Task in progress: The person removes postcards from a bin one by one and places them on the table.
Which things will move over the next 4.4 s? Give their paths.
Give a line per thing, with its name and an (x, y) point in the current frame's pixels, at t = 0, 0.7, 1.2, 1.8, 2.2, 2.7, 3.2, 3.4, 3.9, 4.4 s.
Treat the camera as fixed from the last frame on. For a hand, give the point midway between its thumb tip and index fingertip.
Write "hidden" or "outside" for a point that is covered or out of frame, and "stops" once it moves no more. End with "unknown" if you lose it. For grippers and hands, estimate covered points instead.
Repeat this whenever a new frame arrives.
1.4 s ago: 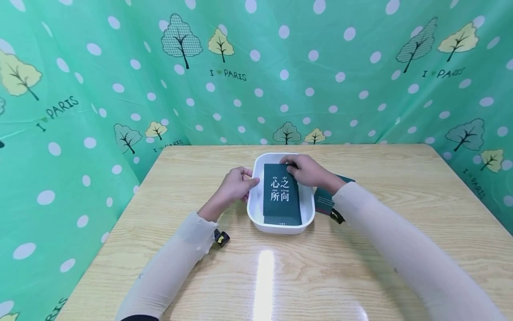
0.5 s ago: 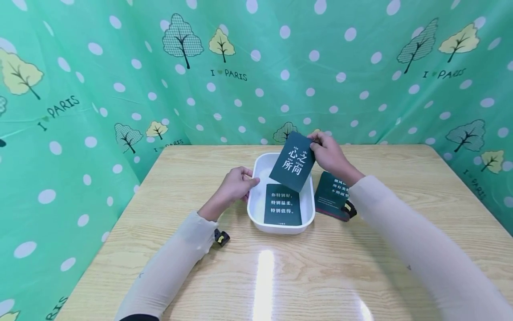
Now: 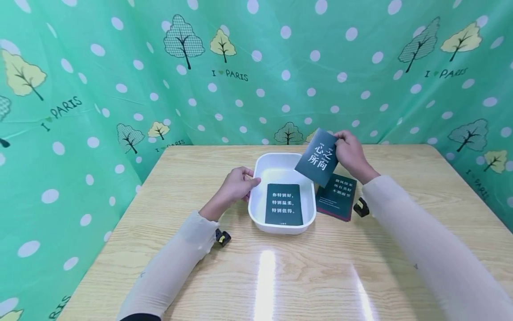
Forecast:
dark green postcard with four large characters 心之所向: (319, 157) (342, 174) (336, 189) (336, 193) stops
right hand: (337, 137) (354, 149) (340, 169) (337, 180) (337, 180) (334, 170) (317, 153) (308, 152) (289, 162) (281, 181)

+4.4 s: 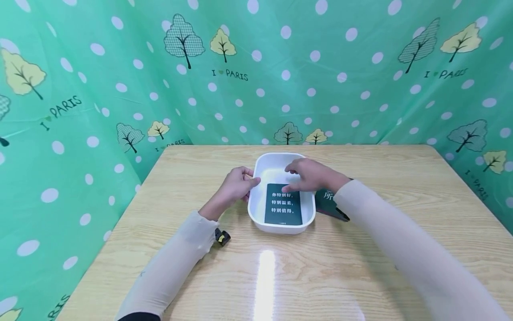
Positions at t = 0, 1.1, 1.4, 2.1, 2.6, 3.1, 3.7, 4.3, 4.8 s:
dark green postcard with three lines of text 你特别好: (283, 204) (284, 201) (283, 199) (284, 190) (283, 182) (298, 164) (330, 159) (337, 182) (335, 191)
right hand: (281, 181) (283, 193) (282, 188) (284, 167) (288, 158) (311, 140) (348, 139) (348, 160) (338, 177)

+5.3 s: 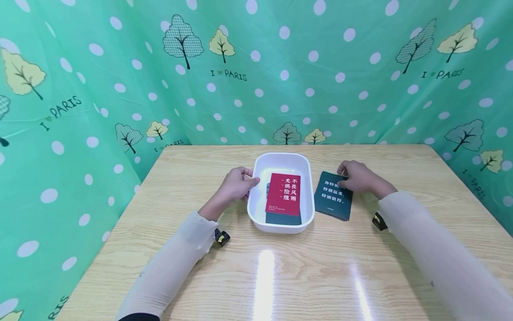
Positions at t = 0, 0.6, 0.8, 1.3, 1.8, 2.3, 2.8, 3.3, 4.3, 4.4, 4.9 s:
red postcard with white characters: (284, 194) (284, 194) (284, 194) (284, 194) (284, 194) (285, 196) (285, 192) (283, 190) (286, 173) (290, 170) (312, 157)
right hand: (337, 179) (328, 164) (317, 160) (288, 169) (280, 178) (280, 188) (278, 183) (278, 171) (287, 147) (291, 144) (321, 130)

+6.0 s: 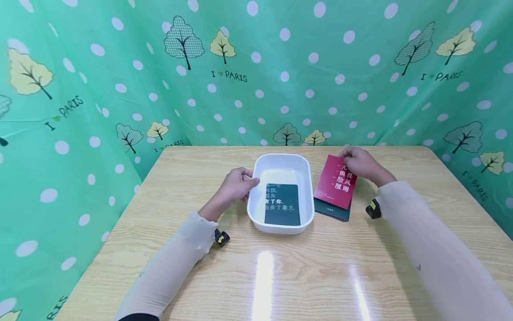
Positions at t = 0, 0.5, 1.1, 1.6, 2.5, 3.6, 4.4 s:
red postcard with white characters: (336, 182) (334, 192) (334, 194) stops
right hand: (341, 157) (329, 176) (330, 181) (327, 175) (286, 169) (280, 196) (279, 189)

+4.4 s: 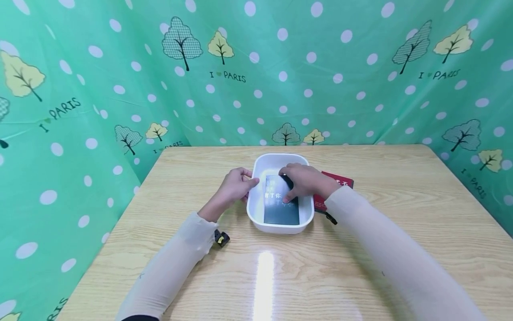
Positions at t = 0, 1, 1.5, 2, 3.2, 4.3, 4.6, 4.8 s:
dark green postcard with shiny lettering 有了你: (281, 200) (283, 186) (288, 175) (309, 161) (332, 189) (323, 197) stops
right hand: (278, 189) (287, 162) (302, 151) (328, 137) (335, 172) (331, 172) (323, 161) (315, 158)

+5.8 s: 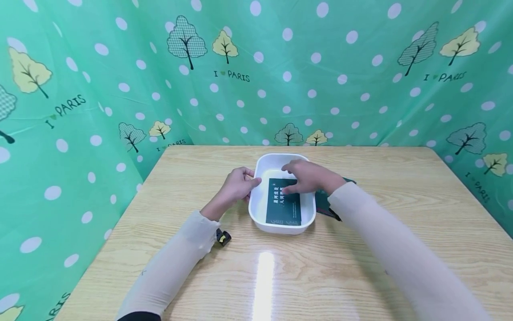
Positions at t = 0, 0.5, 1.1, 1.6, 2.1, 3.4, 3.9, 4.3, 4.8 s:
dark green postcard with sideways text 星河滚烫: (284, 202) (284, 199) (284, 196) (282, 189) (285, 184) (328, 157) (341, 170) (337, 184) (334, 192)
right hand: (279, 182) (279, 190) (280, 188) (279, 174) (287, 160) (344, 132) (356, 145) (343, 160) (336, 176)

